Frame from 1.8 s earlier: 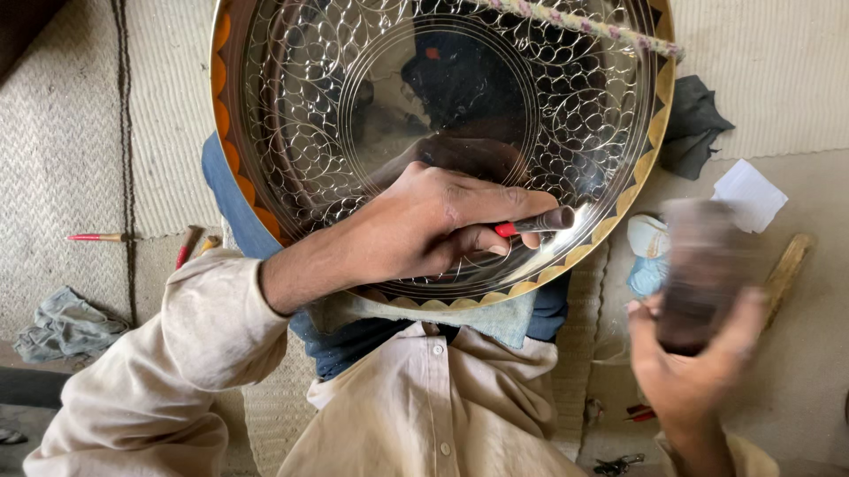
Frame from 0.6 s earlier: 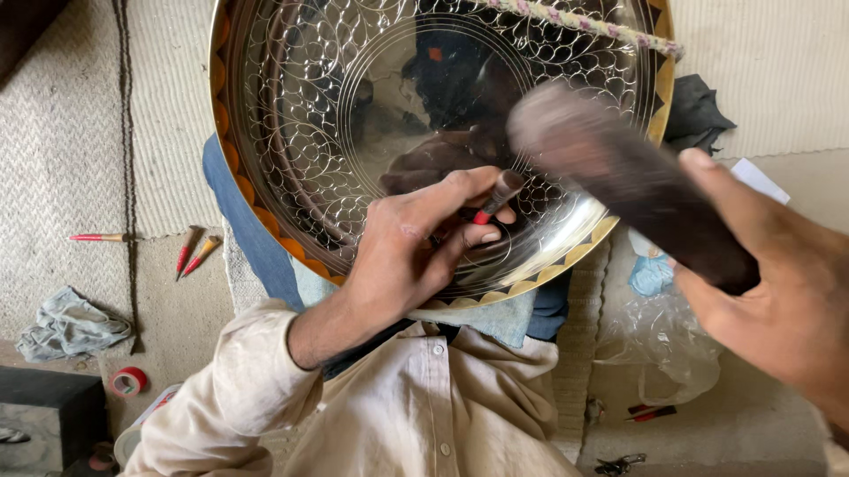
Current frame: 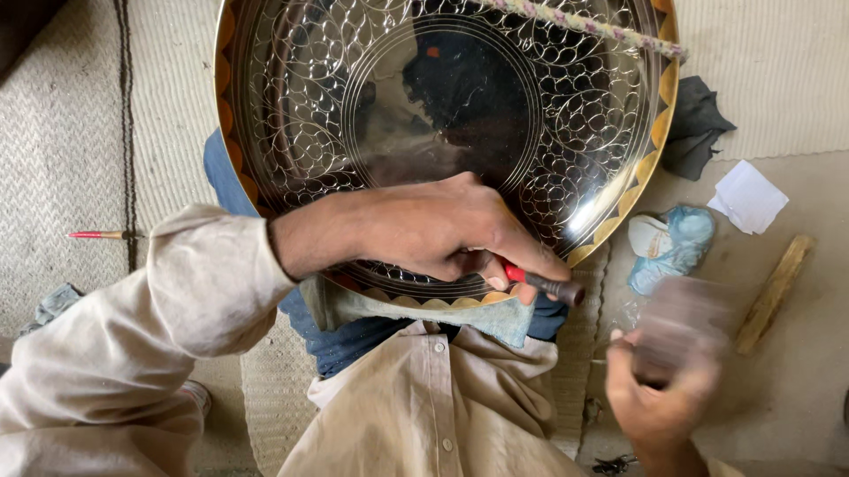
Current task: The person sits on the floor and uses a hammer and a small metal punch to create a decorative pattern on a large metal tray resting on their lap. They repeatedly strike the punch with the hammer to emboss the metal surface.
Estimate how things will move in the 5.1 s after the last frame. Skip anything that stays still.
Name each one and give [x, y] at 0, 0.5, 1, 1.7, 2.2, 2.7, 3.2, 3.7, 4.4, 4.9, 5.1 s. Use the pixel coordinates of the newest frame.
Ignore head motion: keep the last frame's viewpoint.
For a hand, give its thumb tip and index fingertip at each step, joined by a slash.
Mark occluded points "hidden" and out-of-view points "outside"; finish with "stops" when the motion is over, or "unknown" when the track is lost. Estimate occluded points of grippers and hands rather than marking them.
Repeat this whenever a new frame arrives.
small metal punch with red band: [539, 282] [524, 222] [523, 243] [450, 209] [449, 203] [500, 216] [540, 282] [497, 228] [456, 212] [501, 226] [526, 248]
dark wooden mallet: [674, 331] [641, 298] [679, 275] [582, 159] [600, 133] [615, 186] [671, 320] [618, 213] [584, 164] [644, 191] [680, 240]
left hand: [465, 268]/[564, 272] [482, 238]/[554, 194] [454, 252]/[552, 217] [462, 232]/[450, 170] [469, 230]/[446, 180] [482, 234]/[512, 182] [479, 282]/[573, 267] [458, 253]/[510, 199] [471, 242]/[458, 183] [481, 254]/[518, 202] [468, 267]/[542, 227]
right hand: [620, 340]/[716, 326] [606, 323]/[679, 307] [665, 320]/[704, 296] [676, 219]/[629, 120] [684, 189]/[648, 102] [670, 271]/[678, 172] [626, 328]/[681, 292] [663, 287]/[681, 200] [667, 239]/[631, 141] [646, 281]/[687, 168] [640, 316]/[695, 226]

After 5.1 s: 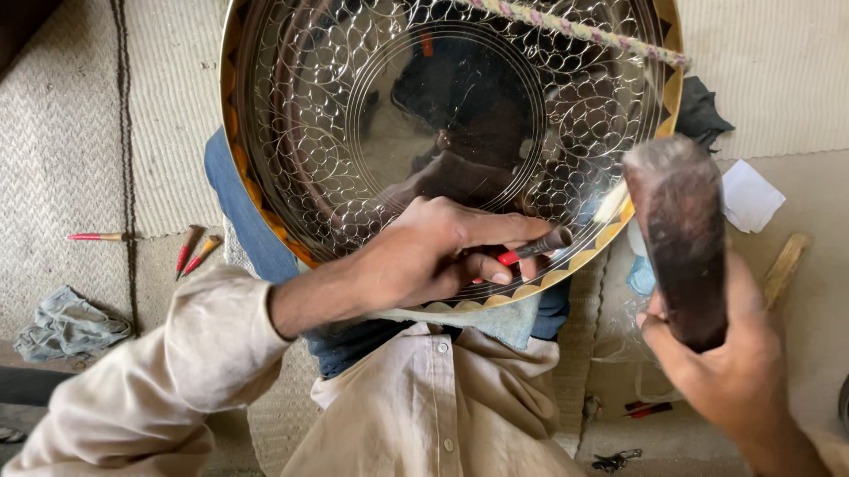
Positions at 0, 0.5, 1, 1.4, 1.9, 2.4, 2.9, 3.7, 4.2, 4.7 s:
small metal punch with red band: [528, 249] [530, 309] [529, 278] [499, 233] [472, 221] [441, 226] [497, 230] [504, 244] [483, 236] [448, 220]
dark wooden mallet: [682, 241] [644, 357] [663, 290] [771, 175] [605, 217] [572, 187] [652, 194] [632, 261] [608, 235] [588, 182]
left hand: [469, 267]/[544, 228] [483, 305]/[568, 308] [459, 283]/[555, 260] [481, 261]/[519, 205] [440, 260]/[485, 190] [458, 253]/[440, 204] [480, 259]/[516, 197] [474, 265]/[540, 224] [480, 261]/[513, 207] [460, 251]/[451, 195]
right hand: [641, 316]/[697, 227] [599, 342]/[675, 331] [615, 331]/[651, 297] [681, 276]/[740, 208] [680, 285]/[647, 182] [669, 236]/[598, 146] [699, 271]/[717, 181] [646, 322]/[681, 242] [657, 308]/[652, 218] [666, 265]/[635, 147]

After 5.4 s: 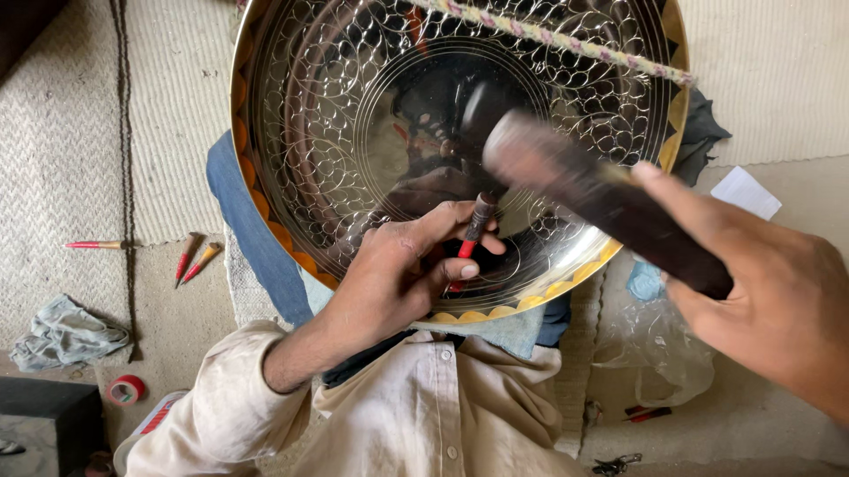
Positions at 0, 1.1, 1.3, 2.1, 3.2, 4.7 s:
large engraved metal tray with gold rim: [459, 121] [441, 121] [456, 131] [460, 113] stops
small metal punch with red band: [472, 235] [347, 262] [334, 162] [501, 240] [501, 242] [414, 216]
dark wooden mallet: [606, 201] [727, 183] [681, 236] [738, 268] [651, 249] [537, 179]
left hand: [470, 265]/[489, 207] [360, 215]/[359, 207] [354, 168]/[348, 145] [482, 261]/[527, 214] [442, 253]/[525, 220] [439, 225]/[410, 193]
right hand: [667, 281]/[650, 168] [591, 246]/[655, 187] [563, 281]/[635, 232] [603, 313]/[653, 298] [617, 315]/[684, 244] [644, 228]/[590, 140]

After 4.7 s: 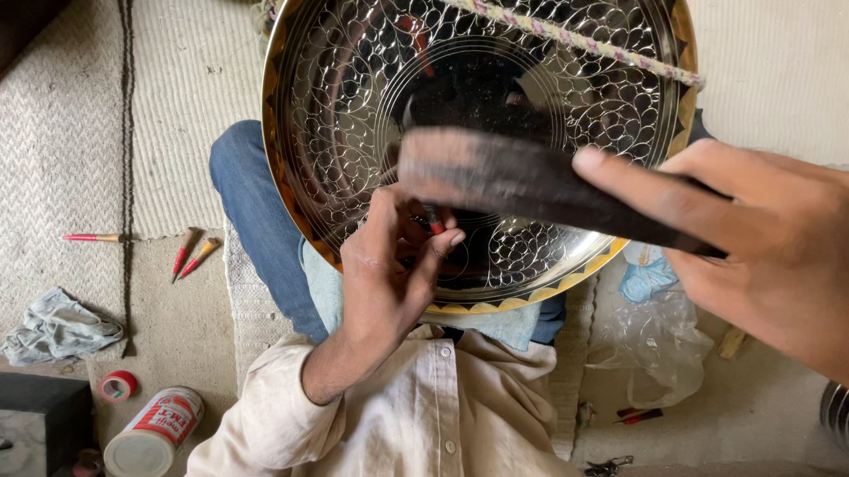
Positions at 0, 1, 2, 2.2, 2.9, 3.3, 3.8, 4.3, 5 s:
small metal punch with red band: [432, 219] [528, 267] [534, 286] [540, 277] [432, 204] [423, 202] [436, 211] [490, 210] [519, 233]
dark wooden mallet: [554, 187] [621, 279] [608, 318] [639, 316] [581, 151] [567, 176] [564, 174] [675, 156] [621, 240]
left hand: [456, 228]/[430, 196] [472, 268]/[560, 250] [497, 281]/[574, 289] [483, 267]/[574, 273] [449, 220]/[433, 172] [451, 218]/[421, 182] [462, 222]/[434, 193] [464, 229]/[500, 182] [460, 244]/[534, 211]
right hand: [656, 237]/[610, 151] [623, 331]/[674, 287] [592, 342]/[645, 347] [602, 332]/[656, 324] [684, 225]/[630, 139] [687, 235]/[617, 146] [699, 234]/[634, 154] [699, 261]/[709, 187] [653, 293]/[679, 224]

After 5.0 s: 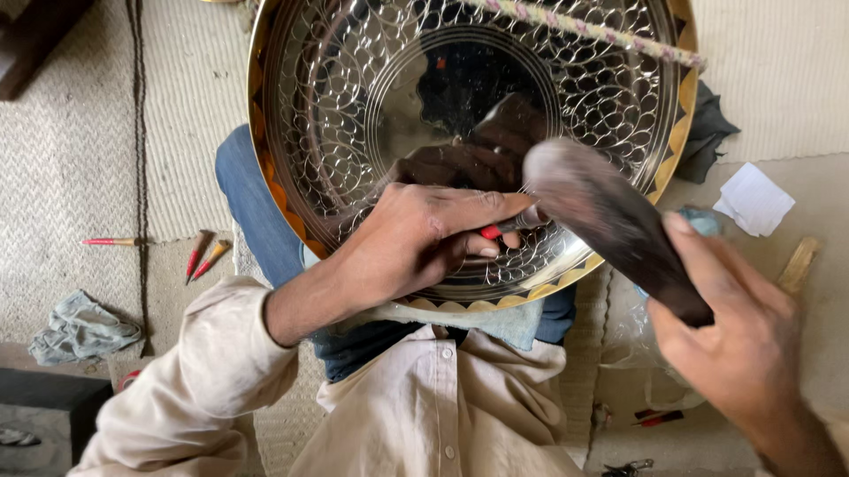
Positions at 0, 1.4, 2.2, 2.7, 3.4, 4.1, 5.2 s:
small metal punch with red band: [508, 224] [473, 215] [528, 295] [536, 302] [519, 273] [473, 205] [401, 202]
dark wooden mallet: [617, 228] [604, 184] [691, 348] [715, 391] [721, 357] [667, 190] [538, 179]
left hand: [450, 237]/[522, 200] [470, 231]/[480, 174] [484, 288]/[574, 285] [493, 294]/[564, 301] [471, 265]/[557, 269] [449, 222]/[480, 173] [430, 218]/[398, 180]
right hand: [654, 282]/[674, 207] [679, 266]/[645, 164] [614, 338]/[695, 318] [618, 358]/[732, 374] [603, 348]/[710, 349] [651, 271]/[720, 189] [633, 228]/[620, 150]

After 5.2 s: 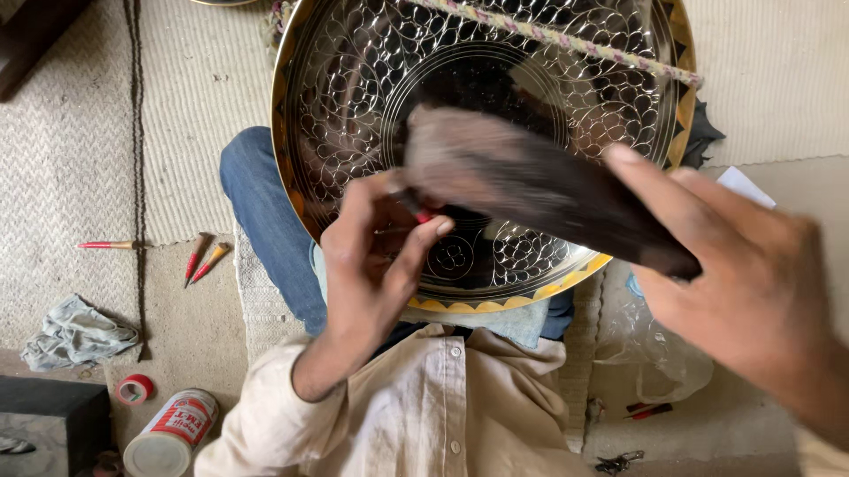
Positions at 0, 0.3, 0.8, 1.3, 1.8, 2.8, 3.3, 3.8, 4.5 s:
small metal punch with red band: [414, 207] [507, 186] [539, 218] [505, 189] [527, 213] [539, 260] [534, 238] [494, 189] [459, 191]
dark wooden mallet: [547, 187] [697, 318] [748, 331] [676, 182] [641, 234] [621, 307] [628, 275] [642, 169] [607, 172]
left hand: [442, 223]/[412, 185] [507, 214]/[521, 152] [515, 230]/[575, 192] [490, 207]/[517, 153] [501, 222]/[552, 189] [505, 240]/[585, 254] [474, 233]/[579, 225] [477, 204]/[502, 156] [464, 211]/[459, 164]
right hand: [638, 236]/[629, 161] [587, 300]/[672, 289] [651, 324]/[809, 331] [673, 276]/[718, 197] [661, 304]/[709, 248] [579, 333]/[656, 326] [621, 310]/[680, 289] [652, 246]/[694, 164] [683, 244]/[687, 148]

